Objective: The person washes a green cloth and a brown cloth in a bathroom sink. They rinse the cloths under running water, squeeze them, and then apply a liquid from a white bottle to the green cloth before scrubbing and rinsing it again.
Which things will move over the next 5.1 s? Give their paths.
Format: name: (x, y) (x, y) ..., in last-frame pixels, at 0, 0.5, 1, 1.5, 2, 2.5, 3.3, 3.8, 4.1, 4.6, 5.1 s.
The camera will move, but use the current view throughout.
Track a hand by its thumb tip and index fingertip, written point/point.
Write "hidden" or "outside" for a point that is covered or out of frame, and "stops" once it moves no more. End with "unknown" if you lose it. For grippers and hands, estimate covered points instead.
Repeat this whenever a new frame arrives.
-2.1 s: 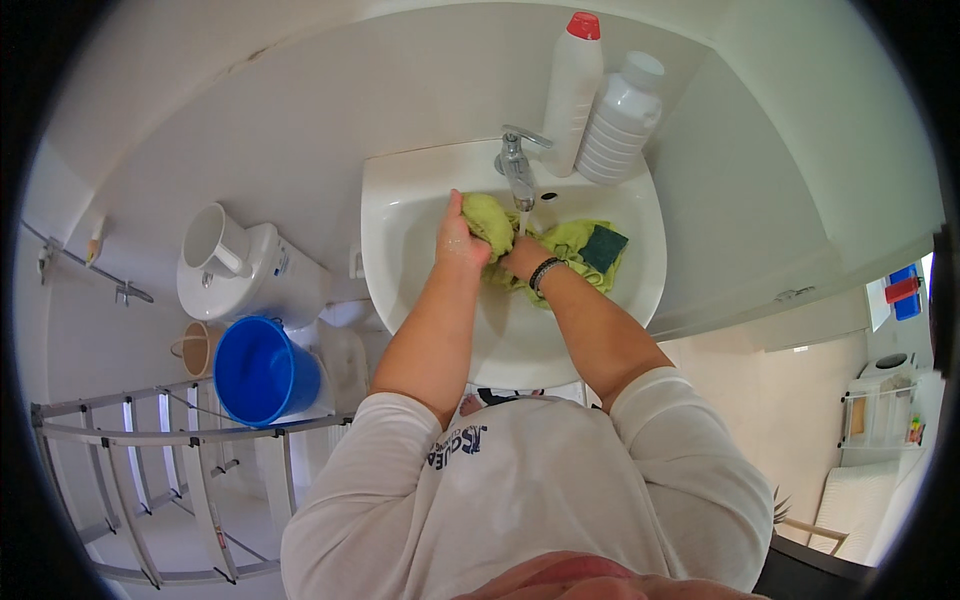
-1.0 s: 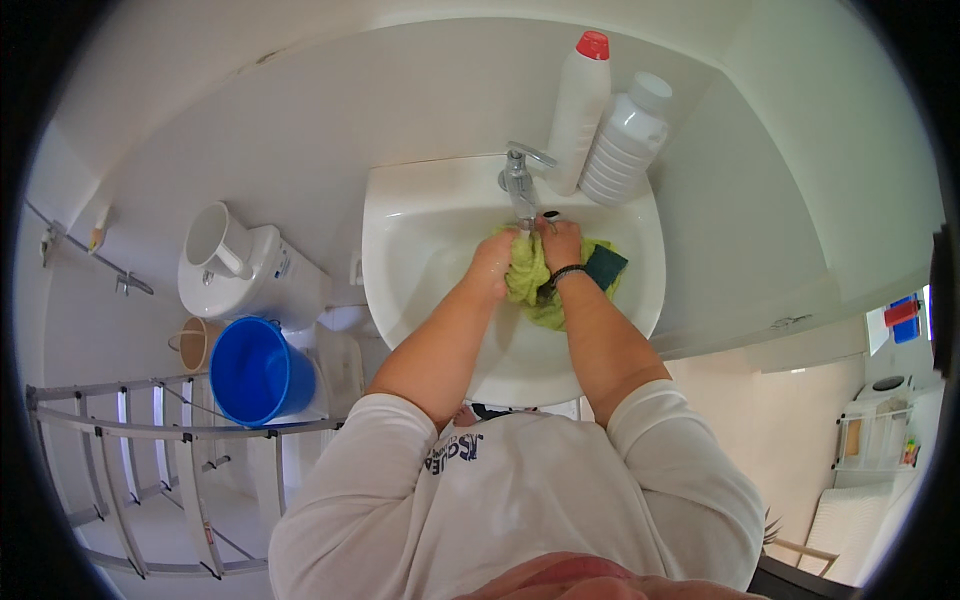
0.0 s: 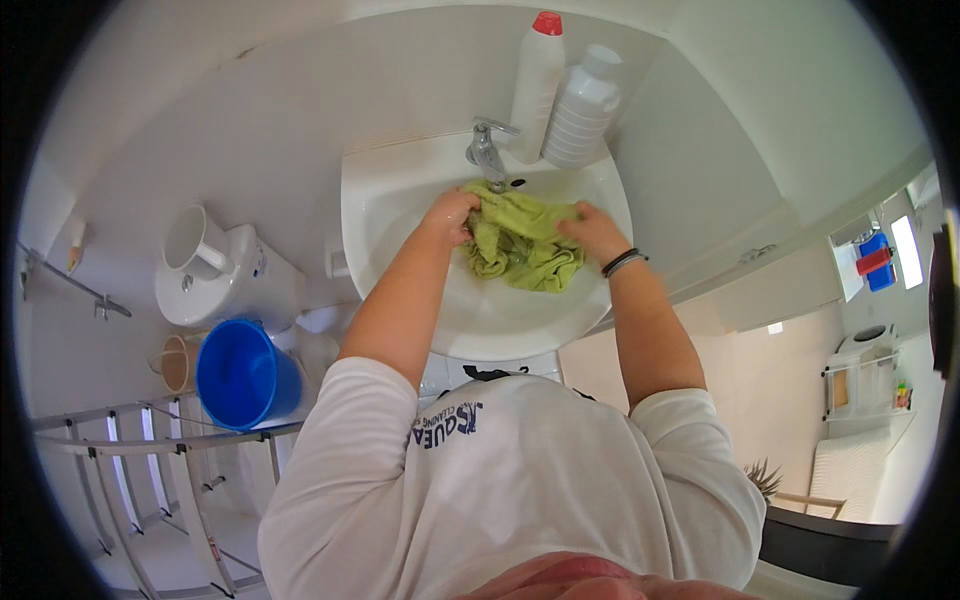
green cloth: (510, 225) (491, 233) (482, 229) (456, 221) (448, 220) (448, 224) (443, 226) (447, 224) (446, 225) (440, 225) (437, 230)
left hand: (482, 202)/(479, 187) (467, 219)/(480, 201) (455, 198)/(474, 200) (409, 198)/(424, 189) (393, 195)/(406, 186) (388, 197)/(400, 188) (387, 197)/(399, 189) (392, 195)/(404, 188) (389, 194)/(402, 188) (391, 193)/(402, 188) (397, 196)/(395, 192)
right hand: (557, 216)/(566, 197) (514, 193)/(478, 201) (510, 203)/(494, 202) (510, 234)/(509, 225) (512, 233)/(518, 235) (517, 229)/(512, 217) (509, 236)/(509, 232) (514, 231)/(518, 225) (514, 229)/(516, 222) (504, 246)/(502, 242) (492, 263)/(489, 259)

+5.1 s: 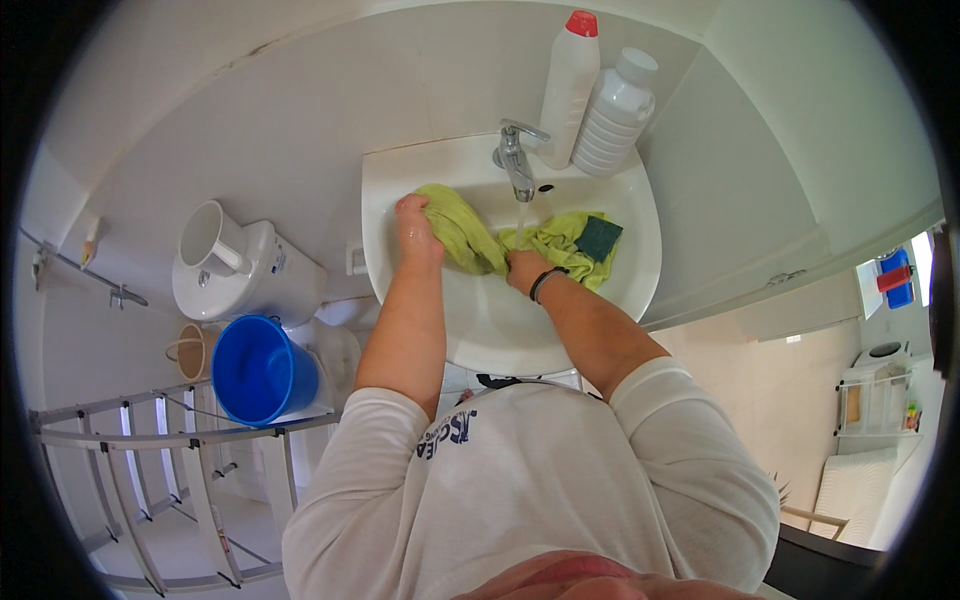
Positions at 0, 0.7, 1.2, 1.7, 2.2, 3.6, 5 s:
green cloth: (462, 232) (449, 228) (457, 244) (508, 241) (529, 240) (507, 250) (476, 244)
left hand: (421, 198)/(419, 192) (399, 196)/(404, 188) (414, 202)/(407, 194) (527, 203)/(515, 193) (487, 211)/(508, 208) (510, 222)/(513, 233) (511, 193)/(512, 194)
right hand: (517, 269)/(514, 264) (559, 208)/(558, 204) (519, 250)/(515, 247) (539, 205)/(513, 225) (531, 200)/(513, 207) (506, 259)/(508, 243) (525, 234)/(532, 227)

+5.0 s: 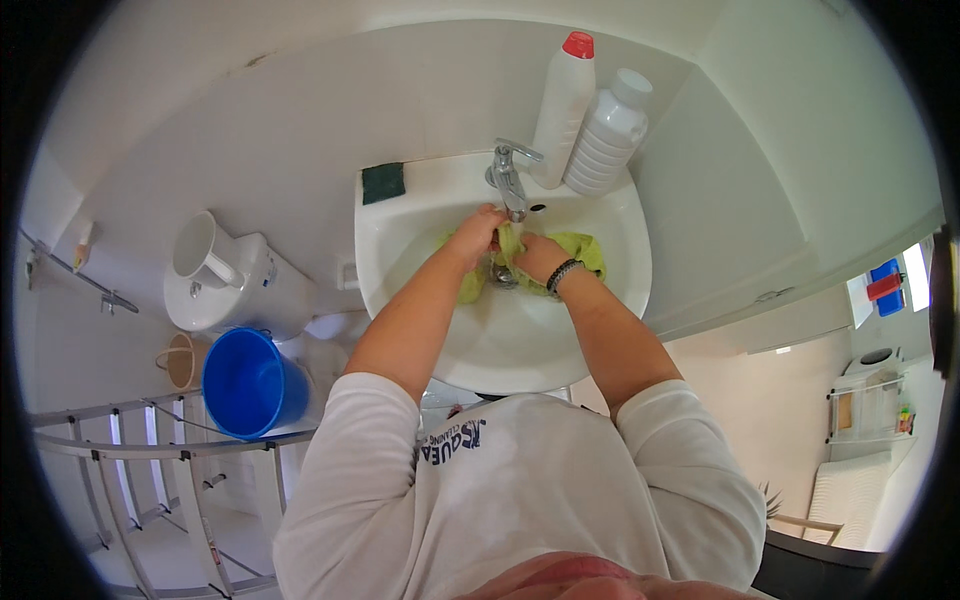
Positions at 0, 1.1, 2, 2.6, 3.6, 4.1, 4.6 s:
green cloth: (549, 252) (512, 260) (537, 267) (493, 261) (522, 275) (534, 221) (516, 237)
left hand: (502, 211)/(503, 212) (494, 229)/(515, 241) (545, 247)/(544, 256) (455, 212)/(487, 221) (532, 233)/(544, 250) (570, 167)/(566, 176) (477, 214)/(506, 223)
right hand: (515, 252)/(523, 245) (507, 248)/(508, 247) (565, 200)/(570, 217) (510, 244)/(508, 239) (532, 215)/(541, 220) (567, 197)/(545, 218) (572, 204)/(545, 206)

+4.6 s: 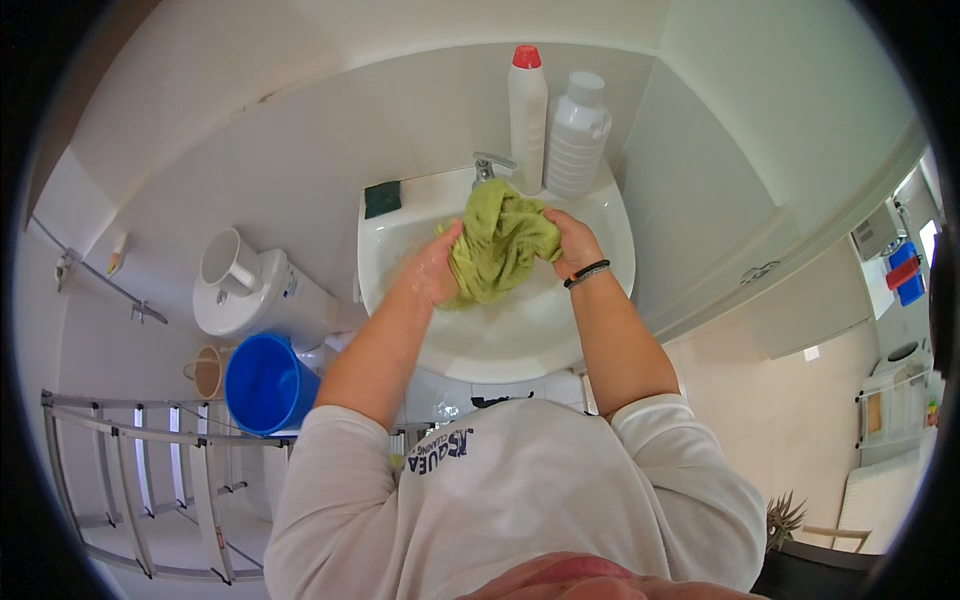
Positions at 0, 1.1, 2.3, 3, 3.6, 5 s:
green cloth: (499, 240) (502, 264) (534, 278) (538, 276) (537, 279) (513, 283)
ribbed white plastic bottle: (578, 142) (578, 142) (578, 142) (578, 142) (578, 142) (623, 298)
white bottle cap: (585, 85) (585, 85) (585, 85) (585, 85) (585, 85) (598, 214)
left hand: (460, 219)/(489, 227) (503, 239)/(516, 240) (532, 270)/(526, 255) (534, 281)/(526, 259) (527, 290)/(521, 264) (624, 199)/(599, 202)
right hand: (547, 205)/(528, 210) (510, 226)/(519, 235) (506, 170)/(510, 168) (500, 187)/(504, 167) (557, 156)/(616, 122) (663, 278)/(614, 231)

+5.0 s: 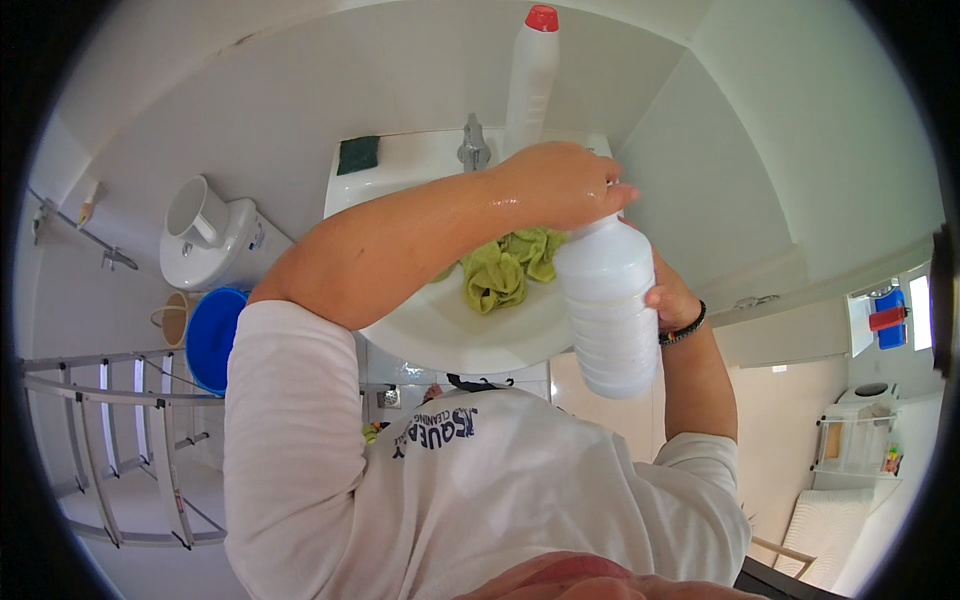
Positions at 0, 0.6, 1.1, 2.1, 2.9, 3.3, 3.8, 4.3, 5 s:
green cloth: (444, 271) (444, 271) (444, 271) (444, 271) (472, 228) (506, 251) (504, 257) (503, 257) (495, 243)
ribbed white plastic bottle: (607, 304) (563, 306) (537, 301) hidden (577, 311) (589, 308) (583, 318) (583, 312) (631, 231)
white bottle cap: (594, 204) (550, 201) (523, 195) hidden (396, 151) stops
left hand: (628, 196)/(597, 192) (538, 226)/(571, 176) (531, 211)/(524, 192) (422, 148)/(419, 133) (461, 238)/(454, 224) (504, 267)/(500, 235) (491, 241)/(486, 235) (492, 237)/(487, 233) (521, 283)/(534, 247)
right hand: (658, 295)/(608, 226) (616, 303)/(577, 220) (591, 299)/(565, 217) unknown

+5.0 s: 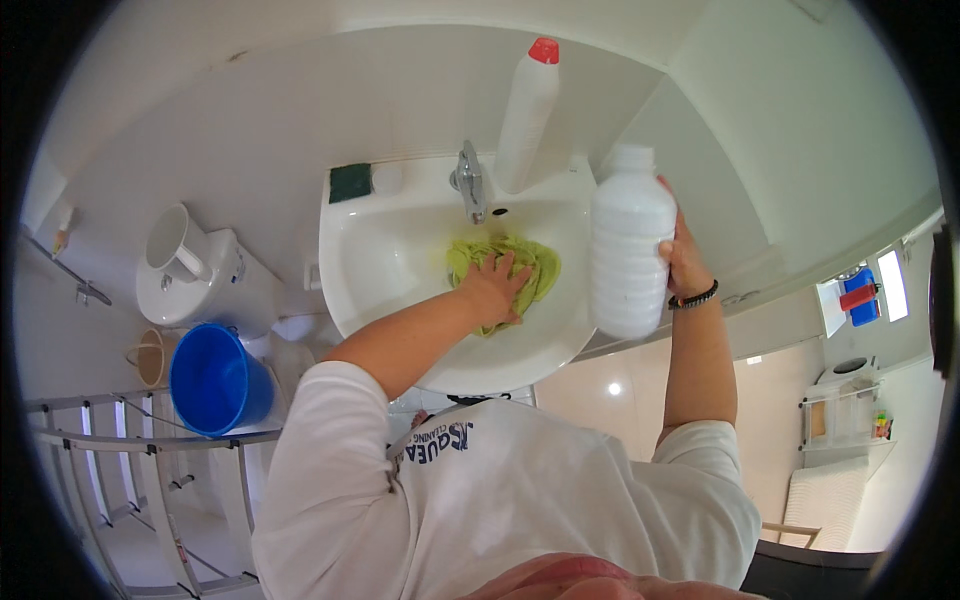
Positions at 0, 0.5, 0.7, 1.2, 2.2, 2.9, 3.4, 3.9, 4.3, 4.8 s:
green cloth: (487, 265) (479, 272) (467, 284) (481, 279) (465, 289) (487, 255) (499, 278) (491, 282) stops
ribbed white plastic bottle: (631, 247) (594, 136) (588, 141) stops
left hand: (514, 303)/(525, 267) (462, 271)/(462, 251) (456, 286)/(448, 285) (478, 275)/(481, 266) (451, 265)/(451, 254) (436, 245)/(441, 236) (480, 245)/(496, 247) (493, 250)/(502, 251) (492, 239)/(509, 242) (491, 251)/(507, 250)
right hand: (667, 243)/(654, 182) (583, 132)/(643, 112) (568, 141)/(628, 124) (553, 222)/(566, 188) (521, 292)/(519, 284) (521, 213)/(535, 203) (516, 252)/(502, 242) (472, 276)/(474, 273) (463, 262)/(471, 259) (448, 290)/(457, 291)

